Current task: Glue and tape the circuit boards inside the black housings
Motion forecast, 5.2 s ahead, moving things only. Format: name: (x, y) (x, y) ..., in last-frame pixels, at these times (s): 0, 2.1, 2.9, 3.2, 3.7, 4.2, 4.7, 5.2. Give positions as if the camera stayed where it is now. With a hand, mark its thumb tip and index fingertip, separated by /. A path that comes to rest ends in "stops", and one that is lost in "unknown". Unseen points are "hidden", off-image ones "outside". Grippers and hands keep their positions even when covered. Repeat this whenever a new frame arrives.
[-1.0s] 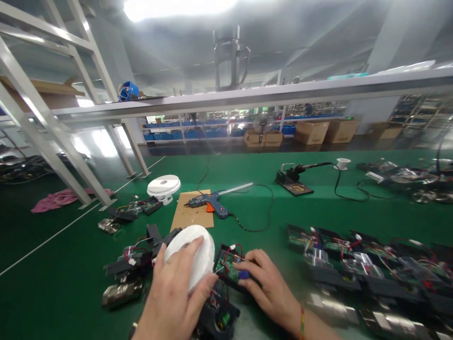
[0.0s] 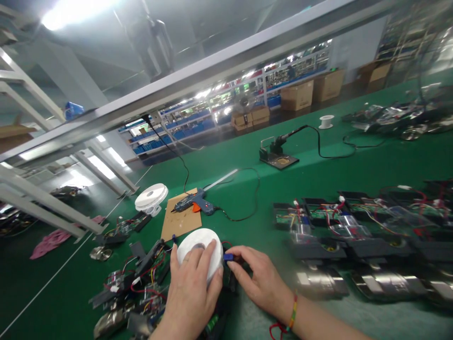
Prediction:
white foam tape roll: (200, 253) outside stops
black housing assembly with circuit board and metal valve: (221, 302) (221, 302) (232, 275) (233, 273) (237, 272) (237, 272) (233, 270) (222, 305)
right hand: (231, 262)/(225, 262) (221, 254)/(217, 255) (231, 267)/(223, 282) (234, 271)/(221, 283) (240, 287)/(222, 276) (239, 284)/(225, 275) (239, 285)/(224, 276) (221, 279)/(207, 255)

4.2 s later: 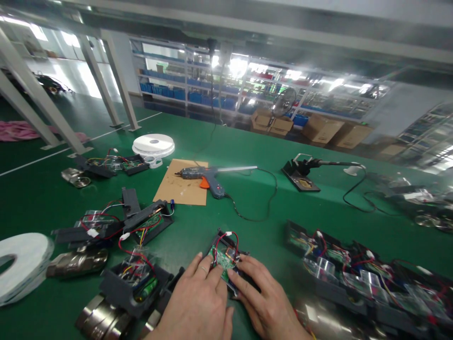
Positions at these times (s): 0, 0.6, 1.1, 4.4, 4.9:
white foam tape roll: (14, 266) (14, 266) (14, 266) (14, 266) (3, 262)
black housing assembly with circuit board and metal valve: (222, 263) (222, 262) (193, 293) hidden hidden
black housing assembly with circuit board and metal valve: (135, 281) (135, 281) (135, 281) (110, 284) (110, 284)
left hand: (230, 304)/(227, 276) (239, 321)/(229, 277) (136, 327)/(147, 304) (47, 262)/(51, 255) (50, 254)/(24, 248)
right hand: (242, 289)/(228, 273) (242, 291)/(228, 274) (220, 273)/(214, 242) (183, 267)/(179, 259) unknown

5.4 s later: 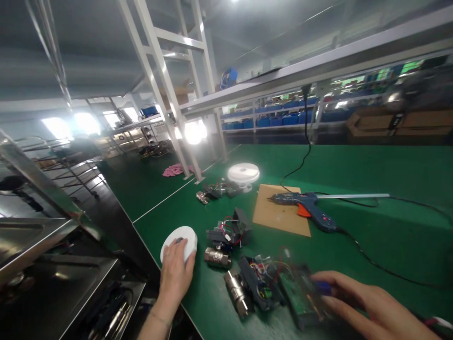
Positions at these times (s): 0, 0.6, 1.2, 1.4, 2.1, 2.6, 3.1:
white foam tape roll: (179, 245) (285, 257) (289, 257) (292, 258) (217, 253) (183, 251) (183, 251)
left hand: (193, 249)/(188, 239) (296, 279)/(298, 258) (296, 282)/(300, 260) (302, 287)/(308, 259) unknown
right hand: (320, 290)/(308, 280) (327, 296)/(323, 296) (329, 296)/(323, 294) (330, 295)/(323, 293) (325, 272)/(318, 272) (313, 277)/(302, 276) (313, 295)/(308, 299)

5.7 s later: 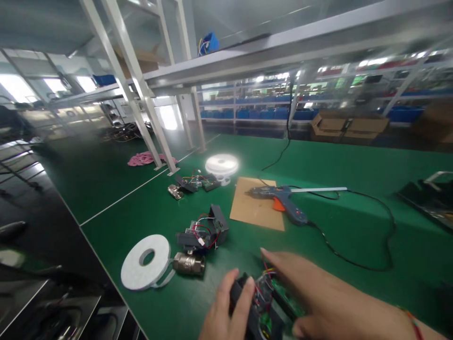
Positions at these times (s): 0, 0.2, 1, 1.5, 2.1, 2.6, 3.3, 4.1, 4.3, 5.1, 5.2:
white foam tape roll: (146, 261) (146, 261) (146, 261) (146, 261) (146, 261) (146, 261) (146, 261) (125, 260) stops
black housing assembly with circuit board and metal valve: (262, 305) (251, 293) stops
black housing assembly with circuit board and metal valve: (202, 235) (202, 235) (208, 235) (202, 243) (214, 253) (206, 253) stops
left hand: (254, 317)/(250, 284) (224, 292)/(224, 269) (208, 249)/(191, 219) (194, 258)/(183, 211) (201, 267)/(207, 219) (227, 301)/(237, 276) (243, 269)/(242, 270) (132, 265)/(132, 250) (145, 246)/(132, 249) (138, 274)/(136, 255) (146, 263)/(136, 255)
right hand: (303, 334)/(263, 255) (297, 286)/(272, 238) (228, 221)/(217, 204) (234, 219)/(218, 201) (248, 246)/(238, 226) (258, 224)/(249, 219) (248, 276)/(235, 273) (254, 260)/(244, 250) (257, 262)/(247, 252) (252, 252)/(245, 247) (252, 253)/(245, 247)

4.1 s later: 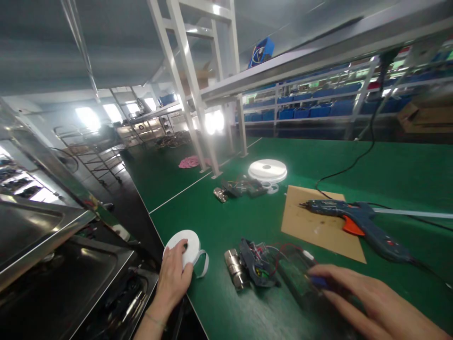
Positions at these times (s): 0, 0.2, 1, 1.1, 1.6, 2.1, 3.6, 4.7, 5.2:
white foam tape roll: (183, 249) (182, 250) (181, 251) (181, 251) (181, 251) (180, 251) (281, 245) (201, 217) (189, 239)
left hand: (188, 256)/(187, 242) (198, 241)/(187, 241) (192, 265)/(189, 247) (198, 257)/(189, 247) (195, 256)/(190, 248) (188, 262)/(190, 247) (303, 268)/(305, 249) (232, 232)/(212, 208) (271, 276)/(278, 262)
right hand: (325, 290)/(307, 274) (328, 293)/(310, 276) (324, 279)/(310, 270) (324, 280)/(310, 270) (325, 283)/(311, 270) (323, 276)/(306, 265) (332, 279)/(324, 275) (338, 261)/(333, 264) (334, 264)/(323, 259)

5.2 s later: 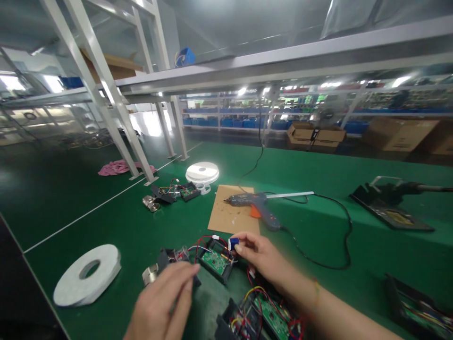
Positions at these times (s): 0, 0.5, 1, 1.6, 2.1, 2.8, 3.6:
left hand: (179, 281)/(188, 263) (200, 293)/(215, 271) (200, 294)/(206, 273) (213, 295)/(214, 276) (214, 290)/(218, 279) (210, 298)/(217, 289) (209, 298)/(218, 289)
right hand: (232, 247)/(230, 245) (227, 260)/(222, 252) (221, 269)/(217, 270) (221, 277)/(217, 279) (228, 274)/(220, 271) (228, 273)/(225, 280) (222, 277)/(220, 260)

